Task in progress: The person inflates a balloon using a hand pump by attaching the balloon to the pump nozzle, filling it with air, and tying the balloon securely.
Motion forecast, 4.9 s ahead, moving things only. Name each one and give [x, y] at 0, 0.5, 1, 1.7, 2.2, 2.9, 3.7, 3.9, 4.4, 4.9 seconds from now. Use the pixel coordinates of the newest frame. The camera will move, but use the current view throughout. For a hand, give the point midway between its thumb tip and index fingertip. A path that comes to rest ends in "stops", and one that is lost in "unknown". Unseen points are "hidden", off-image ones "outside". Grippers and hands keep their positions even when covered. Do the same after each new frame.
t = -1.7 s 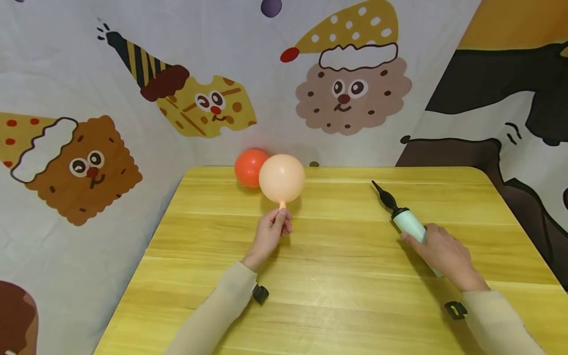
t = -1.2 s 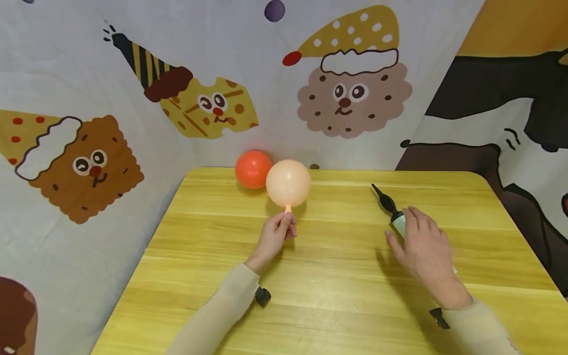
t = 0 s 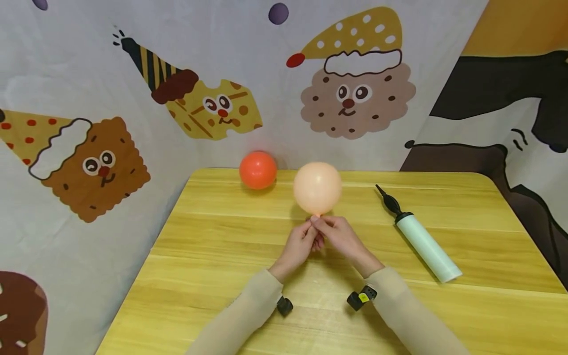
peach balloon: [317, 188] [317, 188] [303, 203] [296, 210] [269, 216] [282, 221] [296, 219] [290, 216] [268, 204] [279, 223]
left hand: [323, 232] [324, 236] [317, 233] [320, 236] [299, 223] [313, 230] [325, 238] [319, 231] [296, 215] [300, 224]
right hand: [312, 223] [312, 222] [323, 233] [319, 242] [325, 245] [322, 243] [331, 242] [334, 240] [339, 250] [352, 211]

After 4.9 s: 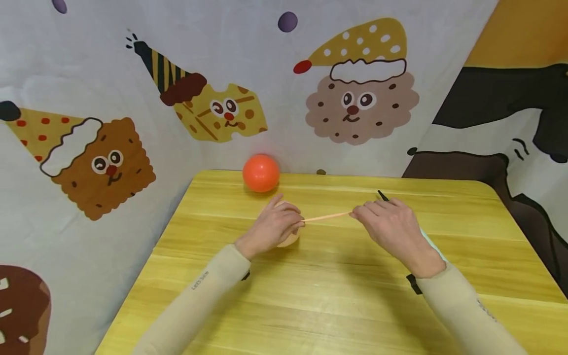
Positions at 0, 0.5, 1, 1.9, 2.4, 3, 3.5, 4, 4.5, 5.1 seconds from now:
peach balloon: [283, 225] [280, 230] [296, 257] [312, 238] [301, 231] [307, 224] [305, 234] [309, 259] [307, 268] [305, 274]
left hand: [303, 226] [304, 226] [322, 241] [312, 199] [320, 212] [324, 222] [323, 223] [325, 233] [324, 239] [324, 246]
right hand: [356, 215] [356, 191] [353, 185] [331, 223] [325, 228] [328, 231] [331, 226] [323, 227] [325, 235] [328, 245]

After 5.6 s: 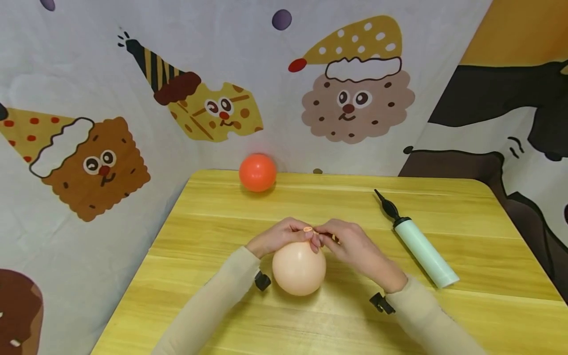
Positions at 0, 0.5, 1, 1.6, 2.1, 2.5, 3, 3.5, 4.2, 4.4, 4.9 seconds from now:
peach balloon: [299, 268] [298, 270] [298, 273] [298, 269] [299, 266] [304, 269] [308, 270] [307, 270] [308, 267] stops
left hand: [318, 241] [316, 241] [314, 245] [314, 241] [316, 240] [310, 233] [315, 235] [319, 240] [320, 238] [321, 237] [328, 233]
right hand: [317, 236] [317, 241] [315, 241] [317, 240] [317, 239] [318, 234] [322, 234] [323, 239] [320, 239] [324, 238] [333, 233]

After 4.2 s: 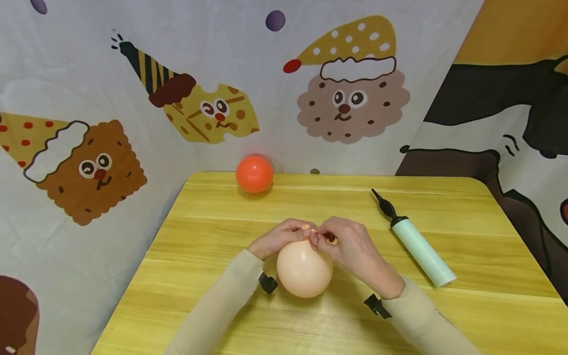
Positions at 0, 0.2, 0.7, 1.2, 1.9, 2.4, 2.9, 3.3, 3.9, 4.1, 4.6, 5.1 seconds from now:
peach balloon: [304, 268] [307, 269] [307, 265] [311, 257] [320, 256] [317, 257] [316, 259] [312, 264] [302, 271] [304, 269] [315, 259] [306, 267]
left hand: [316, 239] [317, 238] [325, 233] [321, 220] [328, 222] [322, 220] [320, 217] [322, 222] [323, 227] [324, 228] [324, 224] [325, 230]
right hand: [316, 240] [321, 239] [330, 233] [329, 232] [335, 221] [331, 222] [330, 224] [331, 226] [326, 232] [328, 229] [331, 229] [331, 236]

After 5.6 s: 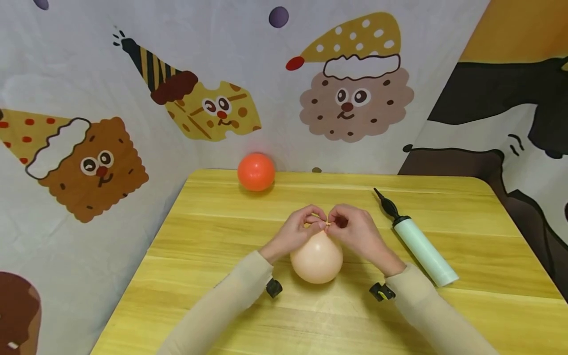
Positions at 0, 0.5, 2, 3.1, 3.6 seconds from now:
peach balloon: [317, 256] [314, 255] [312, 248] [303, 236] [318, 230]
left hand: [327, 223] [328, 225] [326, 229] [308, 228] [301, 221]

